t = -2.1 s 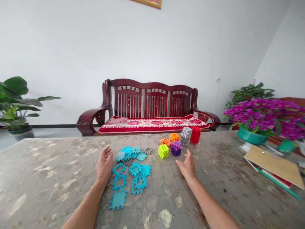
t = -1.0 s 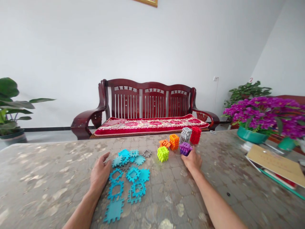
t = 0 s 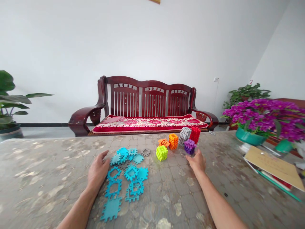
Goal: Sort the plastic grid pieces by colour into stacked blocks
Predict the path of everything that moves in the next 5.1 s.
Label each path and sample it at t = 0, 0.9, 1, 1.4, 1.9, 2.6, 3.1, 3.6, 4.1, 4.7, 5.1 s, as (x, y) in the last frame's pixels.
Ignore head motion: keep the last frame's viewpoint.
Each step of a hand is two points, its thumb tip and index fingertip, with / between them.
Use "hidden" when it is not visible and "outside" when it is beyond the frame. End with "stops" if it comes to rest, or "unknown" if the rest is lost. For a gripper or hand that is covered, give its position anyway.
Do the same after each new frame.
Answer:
lime green stack of grid pieces: (162, 153) (162, 152) (164, 152) (179, 152) stops
bright turquoise solid tile: (142, 174) (142, 174) (142, 174) (142, 174) (142, 174) (142, 174) (153, 160) (155, 158) (155, 158) (154, 158) (158, 159)
turquoise open grid frame: (137, 187) (137, 187) (137, 187) (137, 187) (137, 187) (137, 187) (151, 171) (155, 171) stops
muted teal open grid frame: (132, 194) (132, 194) (132, 194) (132, 194) (132, 194) (132, 194) (150, 176) (156, 178) stops
left hand: (108, 158)/(107, 151) (108, 158)/(108, 151) (108, 159)/(107, 151) (109, 158)/(108, 151) (115, 155)/(114, 149) (127, 153)/(123, 149) (127, 142)/(127, 139) (129, 150)/(134, 149) (119, 164)/(120, 156) stops
right hand: (188, 155)/(196, 150) (160, 157)/(172, 145) (162, 157)/(173, 145) (177, 156)/(187, 147) (179, 156)/(187, 150) (150, 174)/(152, 157) (148, 185)/(148, 161) (157, 160)/(156, 152) (160, 159)/(157, 152) (160, 162)/(154, 157) (162, 160)/(157, 155)

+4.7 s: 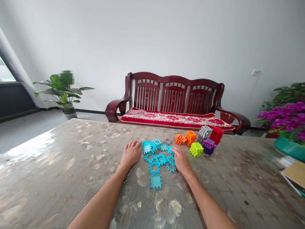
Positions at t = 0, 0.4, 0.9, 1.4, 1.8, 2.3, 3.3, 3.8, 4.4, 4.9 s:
bright turquoise solid tile: (171, 150) (174, 152) (177, 151) (178, 151) (178, 151) hidden hidden hidden hidden hidden
turquoise open grid frame: (172, 161) (172, 161) (172, 161) (173, 159) (180, 155) (180, 153) (179, 151) stops
right hand: (176, 154)/(170, 149) (178, 154)/(174, 148) (182, 154)/(175, 150) (172, 163)/(171, 158) (181, 155)/(180, 150) (180, 157)/(180, 149) (179, 153)/(179, 144) (162, 163)/(163, 152) (162, 167)/(159, 151) (161, 167)/(159, 152)

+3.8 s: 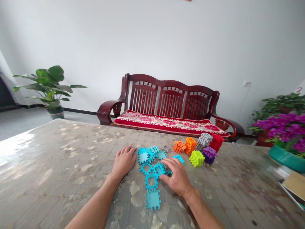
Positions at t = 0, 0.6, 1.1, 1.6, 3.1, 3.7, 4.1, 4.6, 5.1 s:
turquoise open grid frame: (160, 169) (160, 172) (160, 172) (179, 158) stops
turquoise open grid frame: (152, 182) (152, 182) (152, 182) (152, 182) (152, 182) (152, 182) (150, 181) (151, 181) (158, 165)
right hand: (161, 175)/(161, 161) (161, 179)/(157, 160) (159, 179)/(157, 162) (177, 158)/(184, 151) (178, 161)/(184, 151) (161, 184)/(152, 176) (158, 185)/(150, 182) (161, 183)/(149, 180) (164, 165)/(160, 164)

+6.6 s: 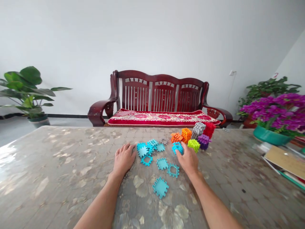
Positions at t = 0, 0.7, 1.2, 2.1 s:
right hand: (178, 149)/(182, 142) (177, 152)/(181, 142) (166, 155)/(162, 151) (150, 156)/(147, 152)

